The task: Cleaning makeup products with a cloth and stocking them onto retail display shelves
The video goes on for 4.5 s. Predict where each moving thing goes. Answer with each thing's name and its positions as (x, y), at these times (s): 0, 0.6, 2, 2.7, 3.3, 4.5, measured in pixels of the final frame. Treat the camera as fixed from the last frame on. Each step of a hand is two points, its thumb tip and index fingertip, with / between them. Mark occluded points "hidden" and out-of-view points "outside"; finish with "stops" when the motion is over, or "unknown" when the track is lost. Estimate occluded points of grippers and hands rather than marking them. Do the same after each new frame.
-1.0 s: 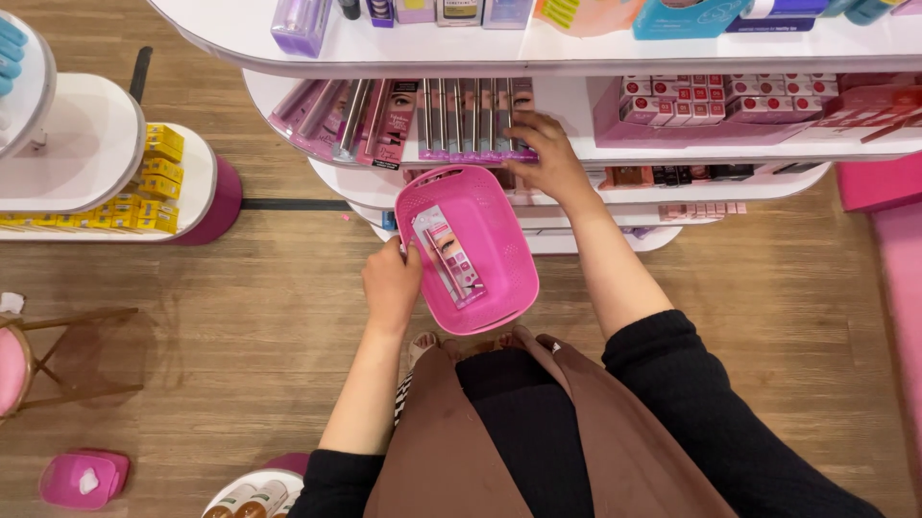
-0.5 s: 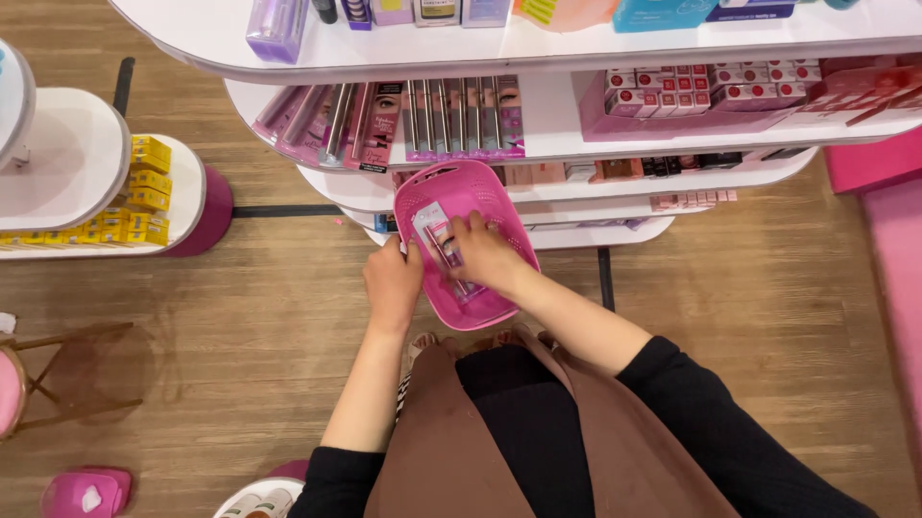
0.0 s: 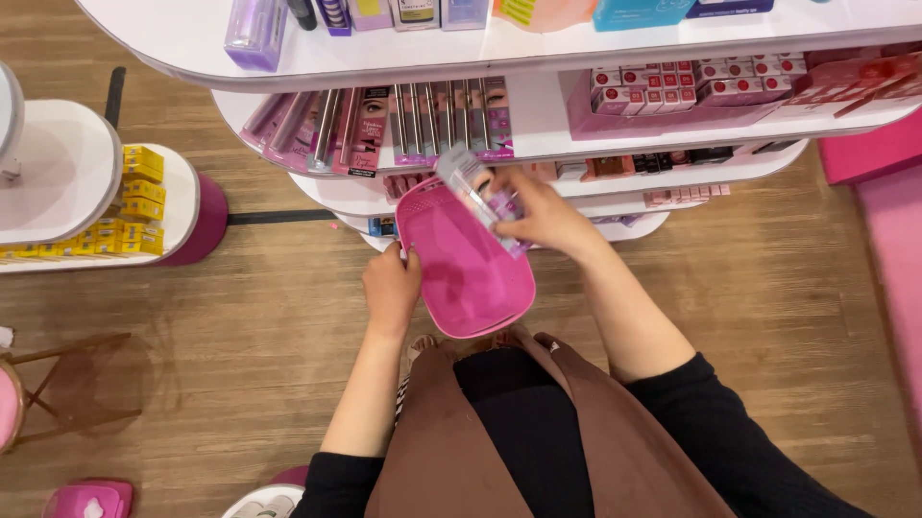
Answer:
pink plastic basket: (464, 256) (464, 253) (433, 259) (425, 261) (426, 258) (450, 257)
pink and purple eyeliner package: (483, 201) (520, 118) stops
left hand: (410, 251)/(406, 251) (409, 251)/(405, 249) (375, 260)/(372, 261) (368, 262)/(364, 263) (369, 260)/(366, 260) (393, 254)/(388, 252)
right hand: (494, 241)/(491, 197) (499, 133)/(515, 109) (422, 172)/(419, 135) (409, 163)/(409, 130) (400, 171)/(399, 134) (523, 172)/(505, 145)

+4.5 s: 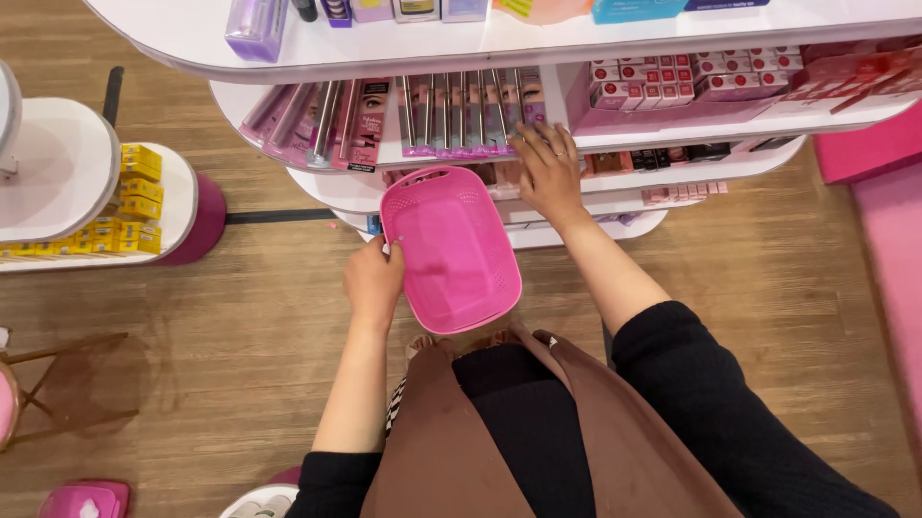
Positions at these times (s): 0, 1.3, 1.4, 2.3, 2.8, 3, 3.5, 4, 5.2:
pink plastic basket: (451, 249) (412, 262) (403, 265) (334, 280) (328, 281) (327, 282) (313, 283) (314, 281) (335, 279)
left hand: (395, 246)/(389, 245) (355, 267)/(353, 267) (344, 271)/(342, 269) (272, 285)/(274, 282) (267, 284)/(271, 282) (268, 284)/(270, 283) (251, 287)/(258, 292) (253, 285)/(260, 292) (272, 278)/(282, 278)
right hand: (525, 164)/(507, 136) (424, 169)/(430, 152) (391, 173)/(392, 155) (303, 170)/(300, 147) (310, 164)/(308, 149) (309, 159)/(307, 146) (268, 173)/(263, 141) (274, 173)/(267, 139) (335, 180)/(331, 150)

